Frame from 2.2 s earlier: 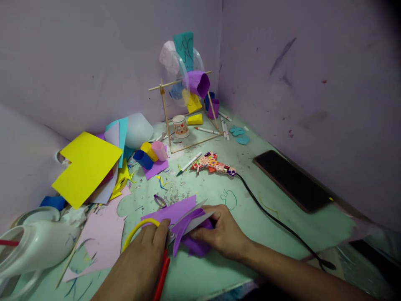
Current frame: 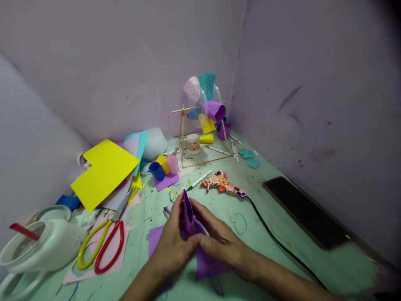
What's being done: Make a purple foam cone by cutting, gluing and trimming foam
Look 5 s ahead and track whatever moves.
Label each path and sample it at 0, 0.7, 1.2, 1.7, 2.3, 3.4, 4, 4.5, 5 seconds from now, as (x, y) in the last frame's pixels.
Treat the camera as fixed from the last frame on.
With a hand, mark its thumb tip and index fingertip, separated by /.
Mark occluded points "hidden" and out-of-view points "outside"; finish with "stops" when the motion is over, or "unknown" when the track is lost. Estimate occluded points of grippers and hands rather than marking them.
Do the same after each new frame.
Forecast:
purple foam cone: (190, 217) (200, 226) (186, 229) (195, 214) (188, 210) (193, 223) (196, 218) (194, 219) (191, 215)
left hand: (205, 232)/(185, 194) (209, 242)/(199, 212) (201, 237)/(199, 213) (177, 216)/(172, 206) (182, 213)/(173, 216) (186, 219)/(176, 224) (184, 215)/(178, 225) (185, 217)/(183, 234) (190, 239)/(175, 197)
right hand: (201, 237)/(189, 197) (199, 250)/(193, 207) (197, 237)/(194, 203) (203, 217)/(201, 204) (207, 213)/(206, 208) (204, 235)/(208, 218) (206, 219)/(210, 211) (203, 219)/(206, 202) (198, 212)/(193, 204)

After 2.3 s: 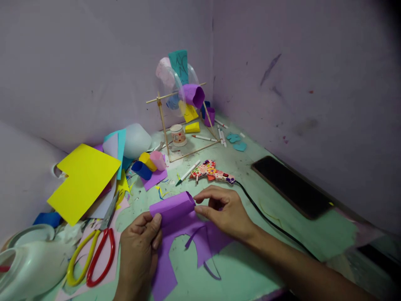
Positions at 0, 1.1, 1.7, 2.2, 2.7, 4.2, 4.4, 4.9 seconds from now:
purple foam cone: (174, 209) (180, 221) (183, 215) (181, 216) (176, 214) (130, 181) (129, 181) (145, 217)
left hand: (166, 214)/(159, 218) (173, 218)/(165, 224) (170, 215)/(166, 225) (171, 217)/(171, 235) (177, 240)/(158, 198) (141, 185)/(135, 181) (141, 185)/(133, 181) (148, 232)/(145, 201)
right hand: (193, 208)/(192, 203) (190, 233)/(193, 215) (193, 214)/(197, 206) (191, 214)/(193, 196) (182, 211)/(179, 201) (175, 212)/(174, 210) (175, 213)/(173, 211) (170, 212)/(172, 219)

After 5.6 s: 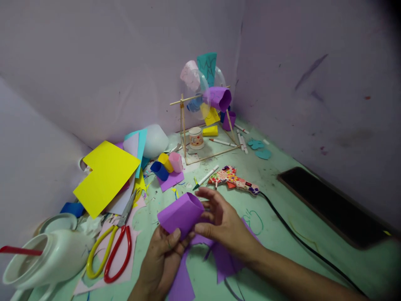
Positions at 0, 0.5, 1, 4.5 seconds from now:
scissors with red and yellow handles: (120, 227) (120, 227) (120, 227) (174, 234)
purple foam cone: (180, 215) (200, 225) (198, 235) (205, 222)
left hand: (184, 231)/(178, 206) (196, 239)/(189, 227) (189, 239)/(189, 244) (167, 250)/(179, 228)
right hand: (193, 229)/(194, 199) (193, 238)/(185, 219) (194, 244)/(195, 237) (199, 220)/(205, 218)

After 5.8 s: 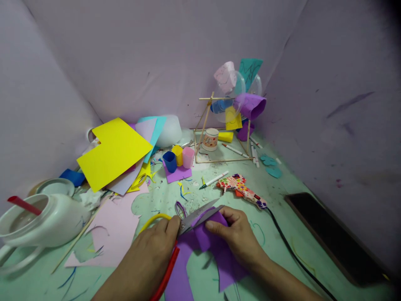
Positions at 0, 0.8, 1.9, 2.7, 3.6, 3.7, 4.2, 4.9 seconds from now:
scissors with red and yellow handles: (180, 228) (142, 210) (129, 207) stops
purple foam cone: (207, 228) (207, 226) (202, 238) (197, 241) (200, 232) (201, 234) (203, 222) (204, 222)
left hand: (165, 239)/(180, 230) (141, 212)/(141, 216) (183, 239)/(188, 246) (198, 246)/(203, 239) (195, 242)/(189, 214) (197, 245)/(193, 215) (192, 232)/(184, 215) (196, 236)/(199, 210)
right hand: (203, 226)/(210, 226) (204, 223)/(204, 218) (189, 267)/(196, 208) (206, 240)/(191, 220) (199, 248)/(191, 211) (202, 247)/(189, 218) (206, 247)/(205, 194) (200, 237)/(201, 198)

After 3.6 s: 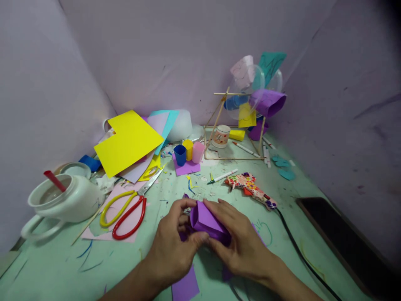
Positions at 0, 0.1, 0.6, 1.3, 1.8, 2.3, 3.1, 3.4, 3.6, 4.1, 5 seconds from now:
purple foam cone: (209, 222) (209, 224) (213, 213) (213, 214) (193, 160) (191, 163) (206, 219) (212, 226) (217, 229) (220, 231) (207, 212)
left hand: (203, 231)/(198, 205) (205, 234)/(201, 206) (201, 221)/(193, 206) (204, 226)/(208, 202) (189, 223)/(196, 215) (189, 230)/(197, 208) (203, 231)/(198, 201) (202, 239)/(202, 207) (205, 243)/(207, 211) (210, 244)/(216, 213) (195, 219)/(192, 222)
right hand: (206, 237)/(200, 202) (209, 237)/(198, 207) (216, 235)/(214, 187) (208, 226)/(211, 190) (188, 165)/(194, 147) (187, 169)/(191, 152) (202, 236)/(208, 193) (237, 218)/(228, 220) (230, 220)/(227, 225) (234, 222)/(229, 230) (233, 230)/(221, 227)

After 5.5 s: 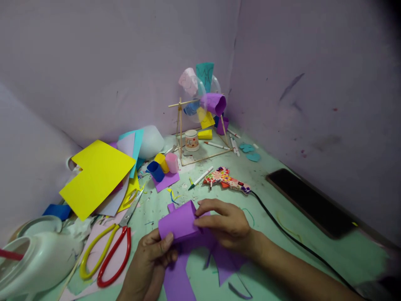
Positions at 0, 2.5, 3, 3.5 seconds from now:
purple foam cone: (179, 223) (237, 125) (229, 146) (210, 198)
right hand: (206, 223)/(195, 229) (233, 123)/(233, 120) unknown

